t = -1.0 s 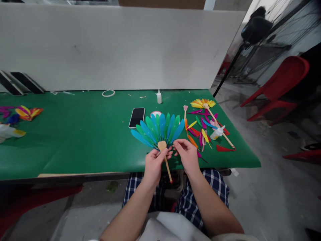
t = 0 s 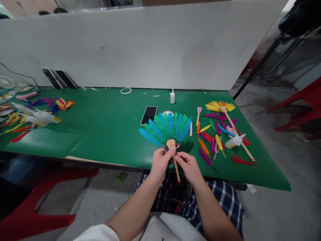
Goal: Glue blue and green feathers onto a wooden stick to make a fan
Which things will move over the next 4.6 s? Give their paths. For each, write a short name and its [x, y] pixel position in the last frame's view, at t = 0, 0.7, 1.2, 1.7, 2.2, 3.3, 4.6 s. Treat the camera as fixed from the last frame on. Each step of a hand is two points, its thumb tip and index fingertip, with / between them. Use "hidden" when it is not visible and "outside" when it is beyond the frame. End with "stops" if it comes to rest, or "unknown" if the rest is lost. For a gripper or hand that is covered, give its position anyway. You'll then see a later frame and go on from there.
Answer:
left hand: [175, 147]/[175, 152] [145, 128]/[145, 121] [158, 121]/[149, 106] [142, 116]/[141, 110] [163, 123]/[160, 110] [166, 130]/[167, 112] [173, 115]/[176, 103]
right hand: [175, 156]/[172, 158] [179, 155]/[176, 154] [178, 154]/[175, 153] [182, 154]/[182, 151] [182, 154]/[180, 149] [181, 154]/[180, 149] [181, 151]/[182, 150]

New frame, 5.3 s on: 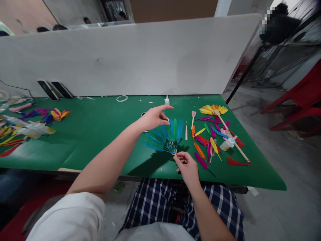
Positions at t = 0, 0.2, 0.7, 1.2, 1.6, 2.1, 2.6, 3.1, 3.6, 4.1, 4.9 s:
blue and green feather fan: [168, 139] [168, 139] [169, 138] [174, 135] [175, 135] [174, 136] [175, 135] [172, 136] [188, 130] [184, 131] [170, 133]
left hand: [169, 123]/[174, 109] [169, 124]/[173, 110] [163, 113]/[163, 101] [155, 135]/[156, 133] [154, 133]/[154, 133] [160, 123]/[159, 123] [145, 115]/[155, 116] [149, 115]/[169, 114] [116, 113]/[140, 109] [154, 136]/[164, 140] [176, 148]/[178, 149]
right hand: [175, 157]/[176, 155] [175, 157]/[176, 156] [176, 157]/[177, 155] [179, 153]/[180, 152] [179, 153]/[180, 153] [178, 155]/[180, 154] [178, 154]/[180, 153] [177, 155]/[178, 154] [187, 152]/[183, 151] [186, 150]/[182, 150] [174, 151]/[176, 151]

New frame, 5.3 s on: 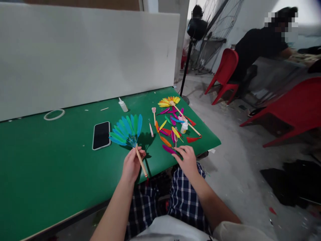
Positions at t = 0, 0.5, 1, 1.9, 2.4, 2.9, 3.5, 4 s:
blue and green feather fan: [129, 135] [131, 135] [136, 139] [135, 146] stops
blue feather: [177, 120] [177, 120] [177, 120] [172, 126] [123, 153] stops
green feather: [169, 120] [169, 120] [169, 120] [169, 120] hidden hidden [191, 83] [180, 109]
magenta feather: [169, 149] [164, 139] stops
left hand: [137, 148]/[141, 147] [139, 149]/[143, 147] [144, 153]/[145, 153] [148, 155]/[147, 161] [134, 151]/[136, 151] [137, 157]/[139, 155] stops
right hand: [173, 155]/[173, 150] [182, 138]/[181, 138] [188, 123]/[187, 123] [177, 141]/[178, 139] [163, 124]/[162, 122] [166, 120]/[168, 119] [187, 94]/[190, 90] [181, 116]/[182, 114]

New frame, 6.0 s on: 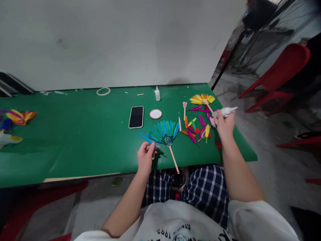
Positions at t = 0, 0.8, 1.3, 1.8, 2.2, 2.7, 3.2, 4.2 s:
glue bottle with yellow label: hidden [256, 125] [206, 123] [205, 126] [224, 127] [210, 125] [210, 121] [206, 126]
blue feather: [147, 140] [191, 158] [188, 157] stops
left hand: [155, 144]/[155, 145] [188, 150]/[195, 148] [188, 149]/[194, 146] [190, 150]/[194, 147] [190, 151]/[194, 148] [189, 151]/[194, 148] stops

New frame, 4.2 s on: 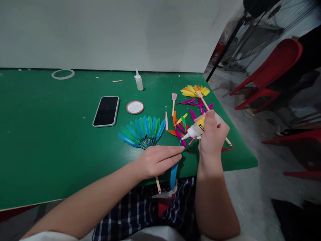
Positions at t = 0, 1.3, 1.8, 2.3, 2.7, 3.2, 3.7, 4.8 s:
glue bottle with yellow label: [201, 126] [212, 126] [202, 121] [196, 124] [203, 126] [204, 124] [200, 124] [199, 124]
right hand: [211, 110]/[200, 122] [228, 110]/[212, 117] [207, 110]/[204, 108] [194, 113]/[188, 113] [208, 108]/[199, 121] [223, 109]/[201, 118] [218, 108]/[199, 119] [216, 108]/[198, 117]

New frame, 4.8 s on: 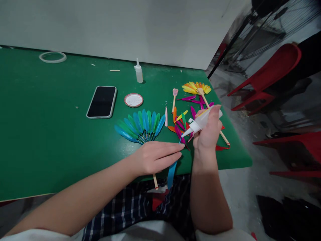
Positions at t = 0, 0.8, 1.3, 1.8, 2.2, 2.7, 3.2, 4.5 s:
glue bottle with yellow label: [202, 121] [206, 121] [208, 125] [211, 125] [208, 126] [215, 120] [196, 118] [170, 129]
blue feather: [171, 175] [171, 175] [171, 175] [171, 175] [171, 175] [171, 178] [131, 181] [98, 150]
left hand: [173, 159]/[181, 156] [173, 159]/[181, 157] [174, 160]/[180, 156] [174, 160]/[181, 158] [174, 160]/[181, 157] [176, 163]/[181, 161] [143, 152]/[142, 147] [113, 150]/[109, 141]
right hand: [221, 105]/[201, 114] [226, 107]/[202, 116] [220, 115]/[200, 119] [225, 117]/[203, 120] [221, 118]/[198, 122] [232, 108]/[210, 115] [210, 109]/[205, 113] [162, 144]/[171, 147]

